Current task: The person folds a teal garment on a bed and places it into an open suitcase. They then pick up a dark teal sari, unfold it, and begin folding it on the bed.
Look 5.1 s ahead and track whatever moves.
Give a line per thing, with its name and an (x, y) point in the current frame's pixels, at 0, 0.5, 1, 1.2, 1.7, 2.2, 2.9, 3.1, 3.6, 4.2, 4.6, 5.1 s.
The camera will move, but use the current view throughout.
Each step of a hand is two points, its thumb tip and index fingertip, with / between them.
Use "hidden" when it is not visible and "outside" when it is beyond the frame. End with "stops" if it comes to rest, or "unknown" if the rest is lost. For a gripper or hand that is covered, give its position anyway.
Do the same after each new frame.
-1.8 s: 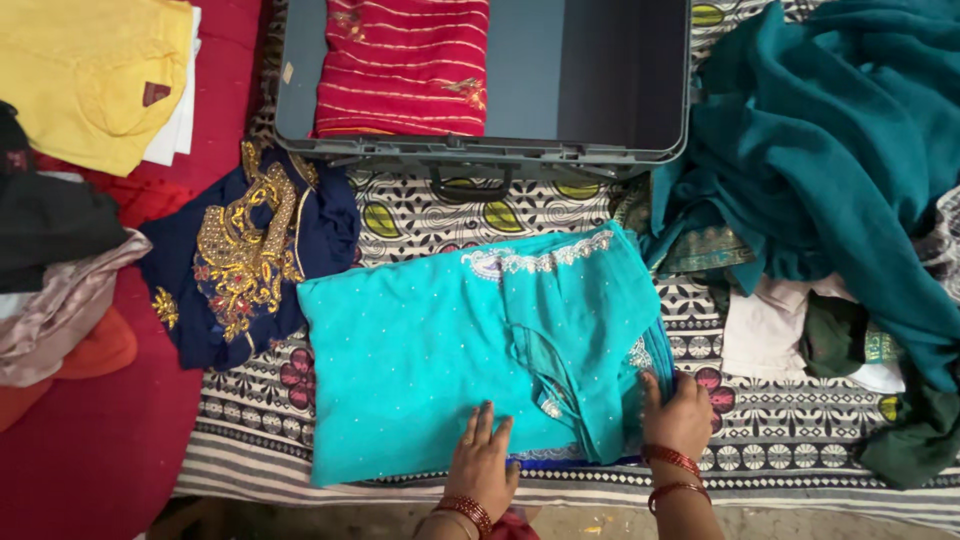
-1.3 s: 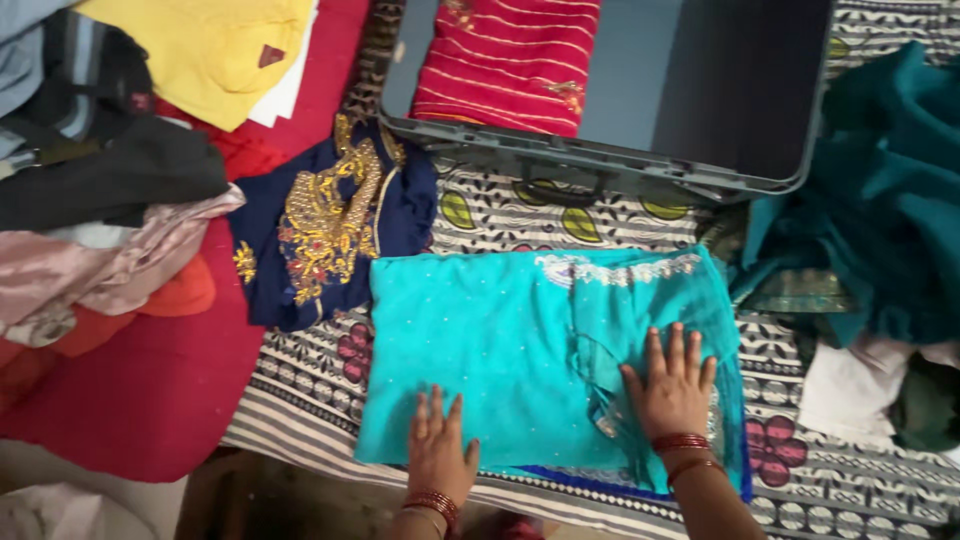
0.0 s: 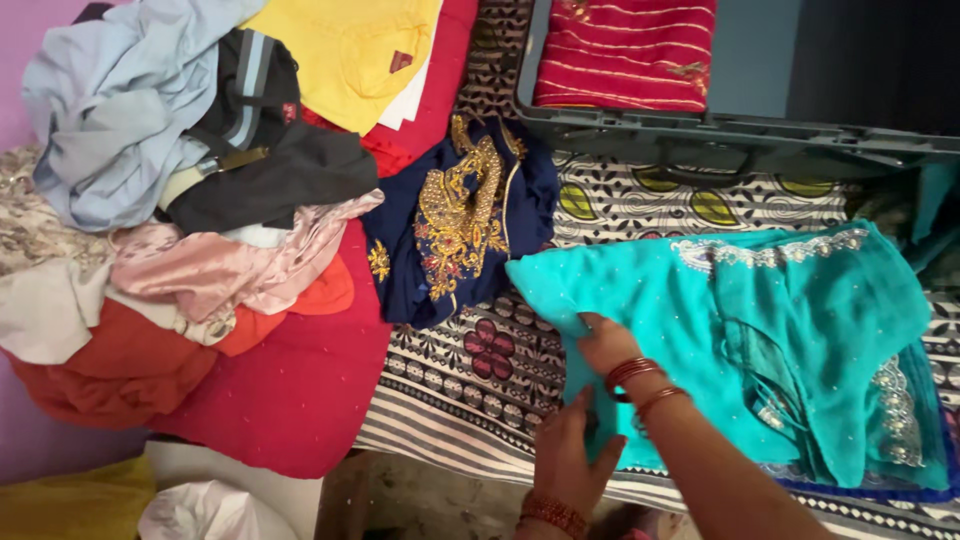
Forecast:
turquoise folded garment: (735, 360) (797, 340) (805, 353) (787, 345) (770, 343) (785, 343) (777, 356) (780, 357) (770, 367) (752, 362) (747, 381) (735, 401)
left hand: (614, 437)/(585, 387) (671, 427)/(647, 376) (712, 434)/(681, 378) (720, 441)/(686, 377) (723, 445)/(690, 378) (797, 367)/(840, 316) (810, 270)/(868, 250) (811, 274)/(876, 253) (785, 298)/(815, 274) (772, 291)/(833, 265) (736, 323)/(783, 300) (695, 344)/(735, 334)
right hand: (580, 337)/(578, 310) (910, 345)/(906, 334) (903, 392)/(950, 354) (892, 384)/(939, 361) (851, 393)/(907, 394) (840, 384)/(850, 394) (826, 388)/(846, 401) (829, 390)/(848, 401) (816, 398)/(850, 405) (812, 395)/(848, 400) (799, 420)/(866, 406) (773, 471)/(809, 442)

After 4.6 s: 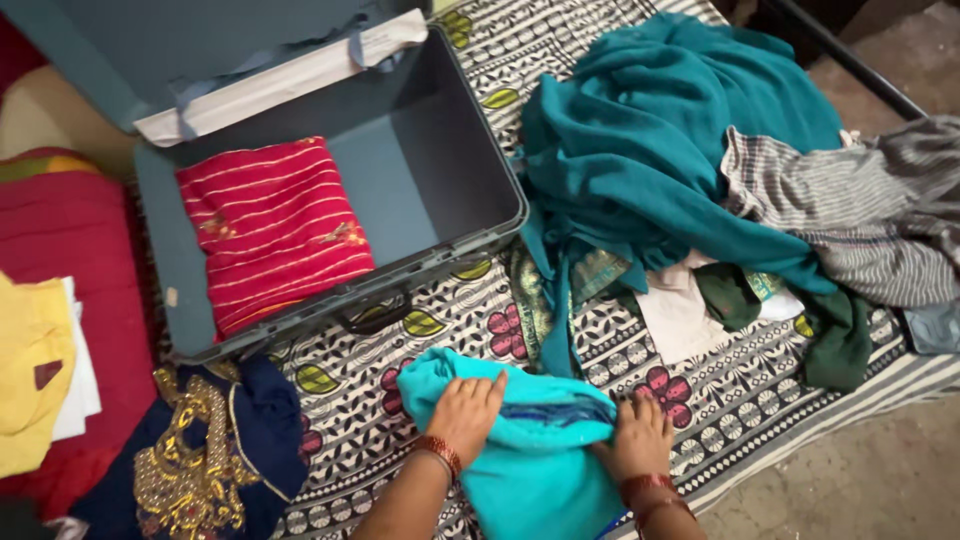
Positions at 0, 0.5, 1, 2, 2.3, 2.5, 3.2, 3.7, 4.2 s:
turquoise folded garment: (525, 447) (499, 503) outside (285, 157) (294, 136) (296, 168) (233, 239) (245, 229) (215, 216)
left hand: (482, 411)/(501, 372) (443, 467)/(465, 439) (357, 527)/(370, 485) (332, 258)/(310, 237) (388, 212)/(365, 207) (389, 227)/(376, 237) (268, 292)/(265, 308) (254, 292)/(230, 298) (294, 240)/(254, 202)
right hand: (588, 443)/(619, 402) (583, 512)/(600, 460) (554, 494)/(552, 429) (447, 102)/(440, 67) (403, 75)/(383, 55) (348, 111)/(340, 105) (339, 193)/(356, 161) (363, 219)/(393, 190) (326, 218)/(342, 168)

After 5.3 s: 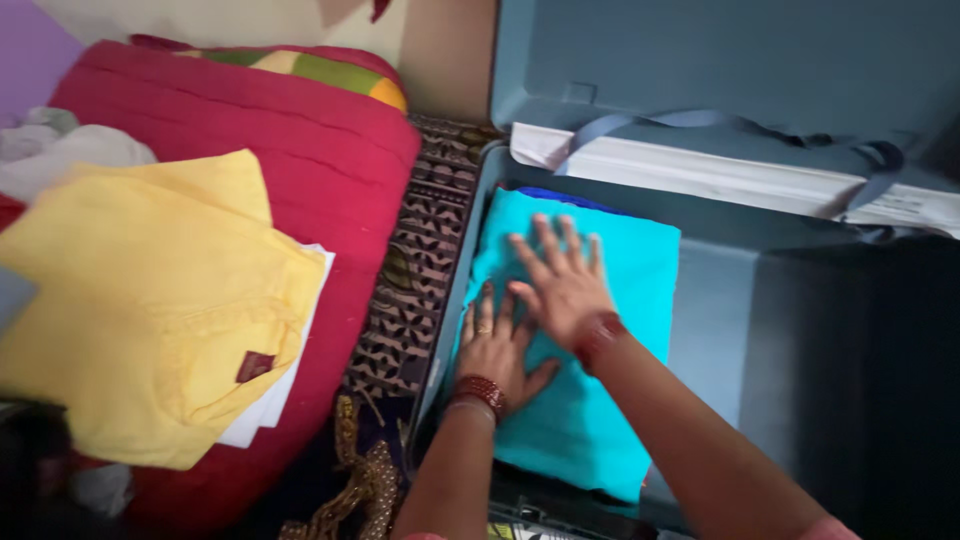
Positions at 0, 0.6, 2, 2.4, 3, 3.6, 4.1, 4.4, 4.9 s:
left hand: (554, 366)/(530, 296) (557, 360)/(535, 293) (567, 403)/(559, 328) (532, 538)/(520, 456) outside outside outside/(819, 496) outside/(847, 534) outside
right hand: (516, 285)/(519, 233) (498, 268)/(501, 222) (617, 459)/(656, 390) outside outside outside outside outside unknown

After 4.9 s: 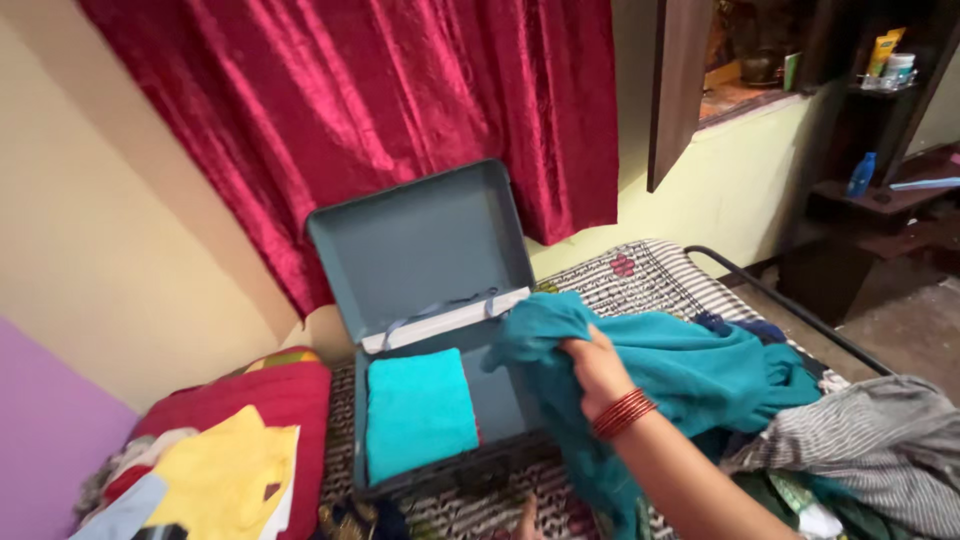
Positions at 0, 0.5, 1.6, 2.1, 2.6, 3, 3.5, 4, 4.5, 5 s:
dark teal sari: (653, 375) outside (435, 518) (525, 536) (537, 535) (571, 529) outside outside outside outside
left hand: (583, 507)/(555, 456) (524, 507)/(520, 466) (213, 516)/(242, 476) outside (350, 492)/(352, 478) (375, 477)/(381, 466) outside outside outside/(406, 532) outside/(377, 532)
right hand: (556, 333)/(544, 319) outside/(342, 526) (583, 435)/(570, 438) (672, 302)/(650, 298) (630, 410)/(621, 411) outside/(483, 510) (494, 507)/(479, 476) (453, 487)/(463, 464) (458, 474)/(465, 461) (487, 405)/(489, 402)

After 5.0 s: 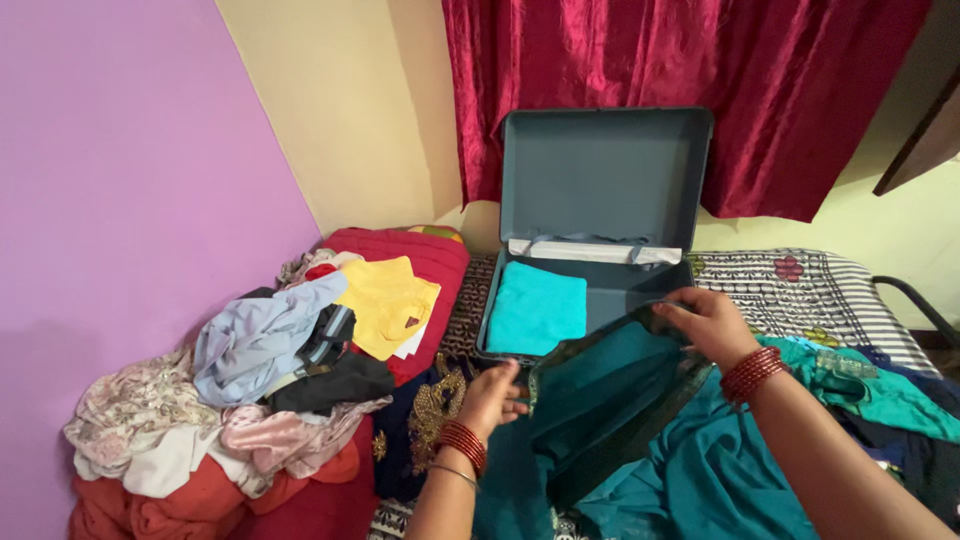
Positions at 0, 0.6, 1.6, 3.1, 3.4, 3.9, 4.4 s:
dark teal sari: (645, 442) (654, 450) (639, 419) (633, 423) (634, 447) (650, 455) (640, 443)
left hand: (511, 364)/(517, 371) (584, 337)/(583, 330) (518, 211)/(531, 213) (560, 359)/(539, 333) (623, 342)/(613, 321) (561, 297)/(558, 302) (458, 284)/(459, 287)
right hand: (660, 307)/(657, 308) (601, 334)/(594, 329) (577, 410)/(572, 394) (664, 297)/(653, 301) (617, 327)/(614, 330) (627, 425)/(625, 424) (691, 471)/(690, 466)

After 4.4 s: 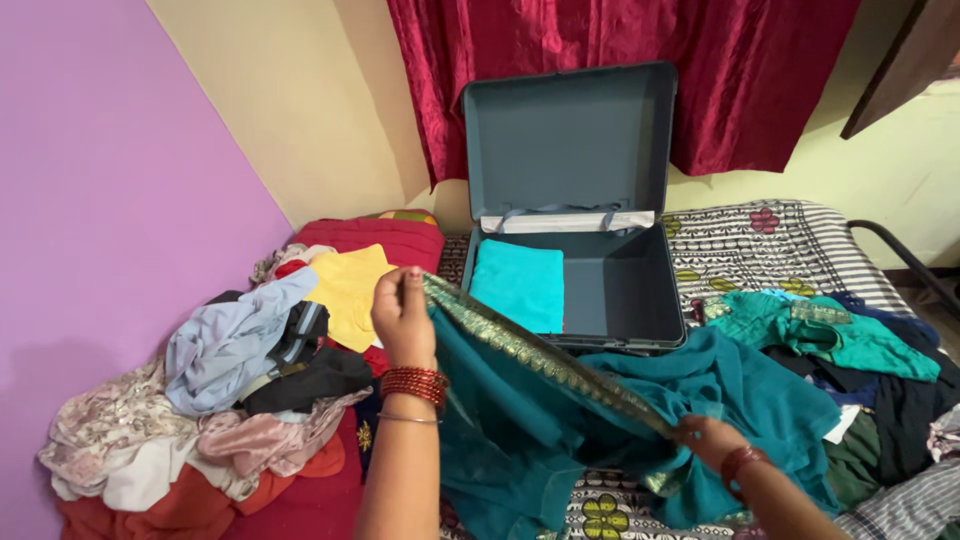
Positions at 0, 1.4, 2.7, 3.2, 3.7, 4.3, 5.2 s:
dark teal sari: (615, 413) (577, 388) (566, 394) (579, 393) (558, 381) (588, 401) (536, 277)
left hand: (414, 270)/(417, 273) (489, 368)/(468, 337) (378, 312)/(378, 297) (395, 387)/(391, 377) (571, 468)/(566, 446) (600, 367)/(609, 342) (384, 169)/(384, 147)
right hand: (673, 434)/(672, 429) (530, 287)/(536, 258) (605, 450)/(613, 440) (738, 298)/(743, 301) (588, 214)/(560, 237) (575, 213)/(542, 279) (883, 64)/(791, 89)

